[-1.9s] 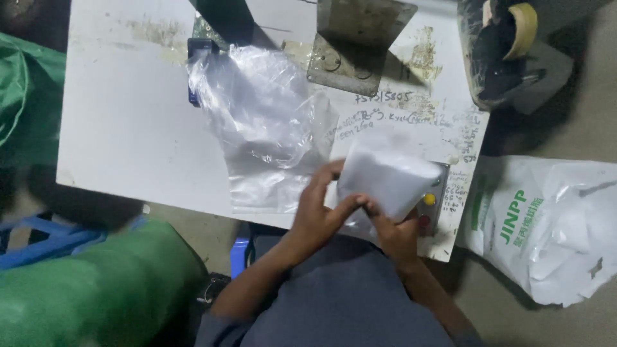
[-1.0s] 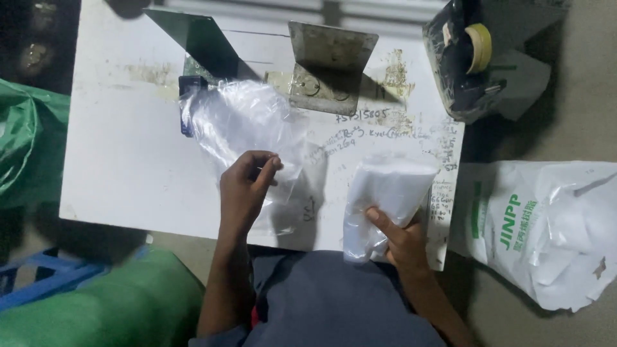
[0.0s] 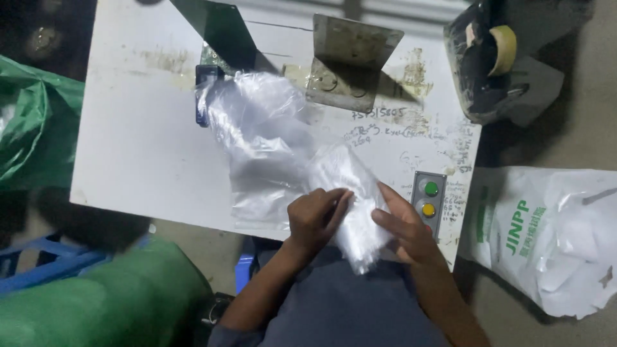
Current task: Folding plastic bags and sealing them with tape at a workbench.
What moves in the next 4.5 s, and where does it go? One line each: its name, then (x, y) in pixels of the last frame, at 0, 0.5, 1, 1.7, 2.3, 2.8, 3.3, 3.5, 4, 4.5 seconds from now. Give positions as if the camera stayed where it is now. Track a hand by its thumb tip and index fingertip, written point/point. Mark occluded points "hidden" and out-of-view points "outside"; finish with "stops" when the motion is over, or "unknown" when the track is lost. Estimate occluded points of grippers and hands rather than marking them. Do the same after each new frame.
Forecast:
folded stack of clear plastic bags: (353, 207) (342, 204) (300, 255) (300, 255) (300, 255) (300, 255) (300, 255) (300, 255) (281, 188) (259, 192)
loose stack of clear plastic bags: (258, 145) (257, 144) (323, 189) (326, 272) (322, 195) (424, 140) (321, 186) (322, 190) hidden hidden
single clear plastic bag: hidden hidden hidden hidden hidden hidden hidden (297, 185) (215, 144) (191, 164)
left hand: (351, 198)/(347, 193) (264, 144)/(209, 140) (287, 236)/(283, 216) (301, 309)/(284, 236) (301, 211)/(296, 191) (307, 208)/(310, 207) (315, 185)/(319, 181) (290, 173)/(291, 175) (154, 153)/(148, 155) (326, 197)/(318, 165)
right hand: (368, 211)/(362, 176) (389, 206)/(394, 184) (370, 240)/(394, 151) (340, 254)/(312, 238) (339, 227)/(356, 195) (413, 168)/(433, 157) (329, 206)/(340, 206) (342, 196)/(346, 192) (330, 191)/(340, 181) (326, 185)/(331, 166)

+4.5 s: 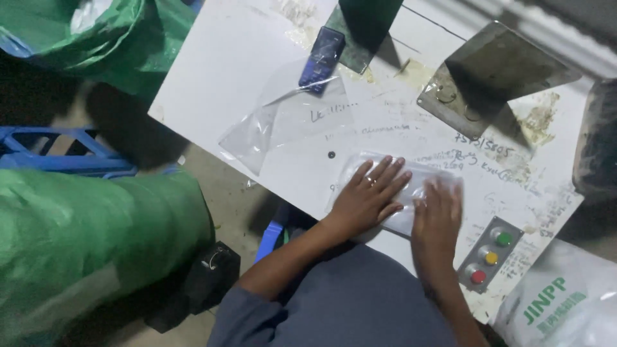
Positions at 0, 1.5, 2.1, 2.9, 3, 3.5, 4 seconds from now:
folded stack of clear plastic bags: (400, 193) (360, 210) (348, 237) (416, 207) (418, 203) (471, 215) (437, 210)
single clear plastic bag: (284, 120) (258, 141) (306, 174) (370, 181) (373, 177) (422, 201) (408, 203)
left hand: (404, 208)/(410, 174) (216, 157)/(219, 156) (360, 192)/(361, 202) (436, 229)/(442, 223) (433, 230)/(442, 224) (446, 232)/(467, 216) (416, 187)/(421, 171)
right hand: (416, 199)/(428, 182) (397, 203)/(403, 187) (411, 202)/(406, 189) (421, 229)/(412, 228) (397, 231)/(421, 212) (485, 209)/(481, 191) (404, 223)/(411, 212)

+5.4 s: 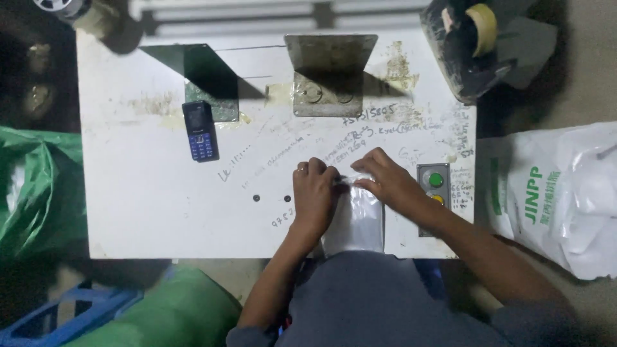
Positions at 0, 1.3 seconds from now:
folded stack of clear plastic bags: (353, 217) (393, 194)
single clear plastic bag: (353, 217) (393, 194)
left hand: (343, 186)/(334, 179) (397, 203)/(391, 202)
right hand: (353, 184)/(352, 170) (400, 195)/(422, 203)

